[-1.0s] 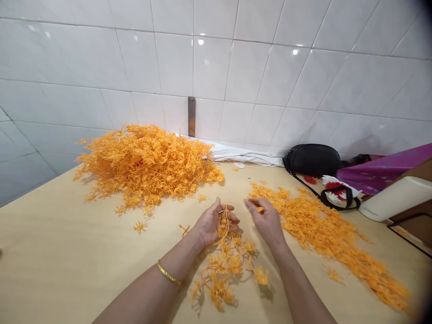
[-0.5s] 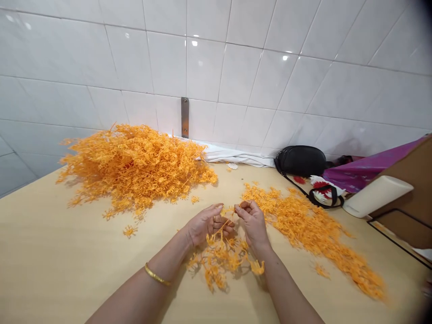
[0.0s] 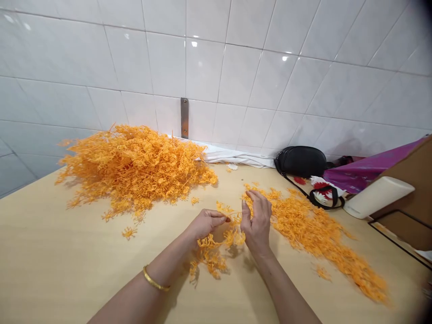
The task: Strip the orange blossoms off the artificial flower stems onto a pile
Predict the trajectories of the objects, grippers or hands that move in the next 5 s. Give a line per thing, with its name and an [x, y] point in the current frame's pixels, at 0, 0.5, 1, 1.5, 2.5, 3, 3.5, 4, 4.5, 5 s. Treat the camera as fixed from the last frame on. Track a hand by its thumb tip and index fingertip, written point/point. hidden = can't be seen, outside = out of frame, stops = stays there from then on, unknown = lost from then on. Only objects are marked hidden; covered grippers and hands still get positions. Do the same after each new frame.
orange artificial flower stem: [215, 248] [215, 248] [215, 252] [216, 256] [222, 251] [208, 255] [216, 257] [226, 239] [218, 233] [217, 238]
left hand: [230, 217]/[230, 222] [228, 214]/[224, 220] [230, 213]/[228, 222] [230, 219]/[230, 230] [214, 206]/[213, 206] [203, 192]/[206, 193] [202, 191]/[208, 191] [216, 207]/[216, 205] [214, 207]/[212, 208] [216, 206]/[215, 203]
right hand: [244, 204]/[244, 194] [226, 215]/[225, 206] [227, 210]/[224, 214] [255, 201]/[255, 197] [275, 215]/[275, 208] [222, 233]/[228, 243] [210, 221]/[208, 219] [229, 203]/[223, 201] [228, 210]/[225, 207] [223, 211]/[229, 210]

